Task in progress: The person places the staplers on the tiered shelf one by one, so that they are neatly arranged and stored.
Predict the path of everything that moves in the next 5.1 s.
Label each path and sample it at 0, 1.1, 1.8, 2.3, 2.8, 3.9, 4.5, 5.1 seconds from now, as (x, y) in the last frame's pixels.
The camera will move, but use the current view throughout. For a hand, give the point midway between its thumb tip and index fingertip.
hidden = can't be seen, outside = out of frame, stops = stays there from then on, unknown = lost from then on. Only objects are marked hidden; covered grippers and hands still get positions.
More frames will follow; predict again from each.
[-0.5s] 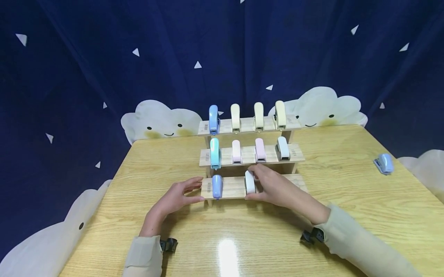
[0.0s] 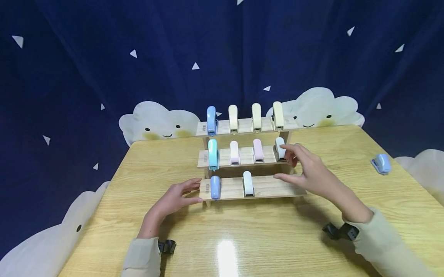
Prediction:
small periwinkle blue stapler: (382, 163) (382, 163) (382, 162) (378, 162) (365, 156) (307, 170) (284, 182) hidden
right hand: (278, 161) (379, 154) (384, 164) (381, 164) (367, 158) (310, 171) (285, 184) unknown

